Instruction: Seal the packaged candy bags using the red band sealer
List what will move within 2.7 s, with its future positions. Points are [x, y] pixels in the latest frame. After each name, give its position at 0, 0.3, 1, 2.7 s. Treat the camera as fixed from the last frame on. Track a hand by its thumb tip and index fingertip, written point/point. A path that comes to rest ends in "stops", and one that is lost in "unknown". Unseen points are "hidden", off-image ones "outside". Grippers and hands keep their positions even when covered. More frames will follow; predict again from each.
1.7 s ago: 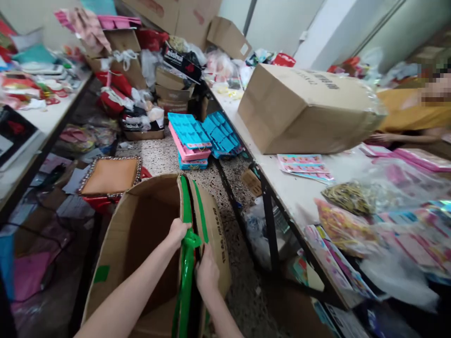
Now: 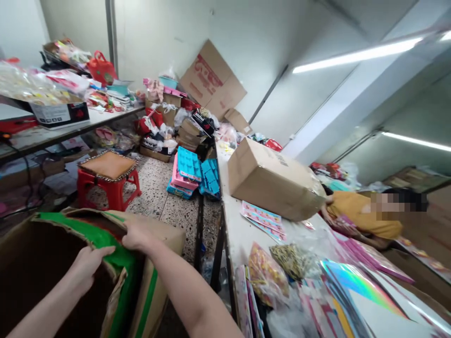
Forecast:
cardboard box with green-taped rim and red print: [67, 277] outside hidden hidden
cardboard box with thin green stripe and black print: [159, 268] [139, 303] outside outside
left hand: [118, 246]/[116, 240] outside/[56, 337] unknown
right hand: [118, 244]/[119, 233] [58, 281]/[84, 267] unknown

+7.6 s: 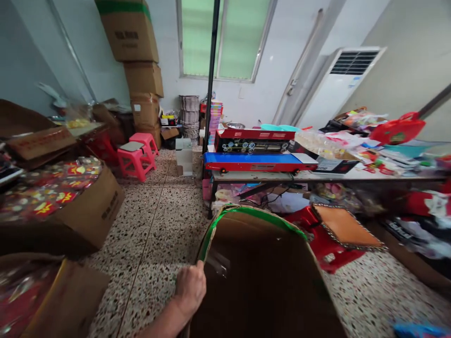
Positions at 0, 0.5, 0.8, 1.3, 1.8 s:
cardboard box with green-taped rim and red print: [264, 277] [238, 222] [242, 245] [256, 312] hidden
cardboard box with thin green stripe and black print: hidden [176, 259] [170, 277] [168, 318] [168, 322]

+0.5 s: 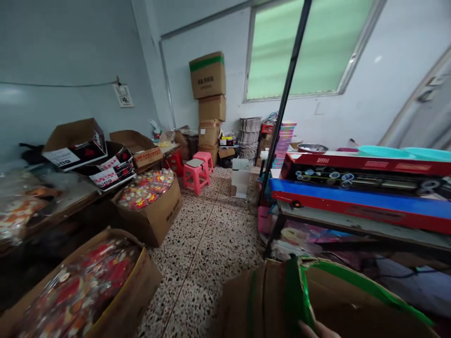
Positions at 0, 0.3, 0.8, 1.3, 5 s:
cardboard box with green-taped rim and red print: [345, 302] outside outside hidden outside
cardboard box with thin green stripe and black print: [241, 305] [232, 325] outside outside hidden

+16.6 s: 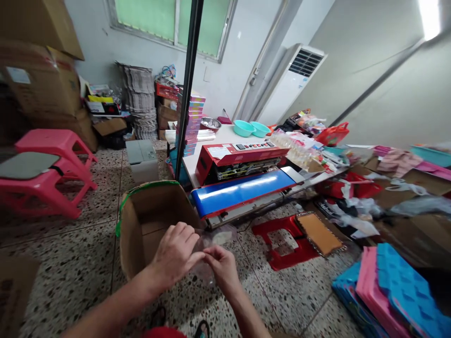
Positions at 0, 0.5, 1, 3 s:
clear plastic bag: [209, 253] [234, 261] [280, 253] [361, 168]
left hand: [202, 251]/[197, 240] [217, 234]/[210, 243] [267, 236]/[255, 237] [347, 166]/[334, 171]
right hand: [201, 251]/[203, 254] [259, 268]/[260, 273] [304, 268]/[299, 274] [366, 176]/[366, 167]

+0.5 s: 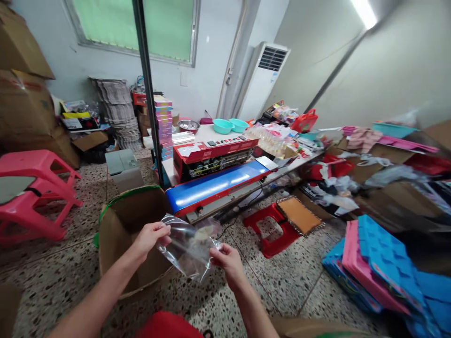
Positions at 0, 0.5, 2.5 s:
clear plastic bag: [190, 247] [241, 236] [320, 151]
left hand: [172, 225]/[169, 235] [227, 222]/[220, 225] [308, 150]/[300, 156]
right hand: [212, 250]/[216, 255] [260, 245]/[259, 252] [325, 157]/[324, 149]

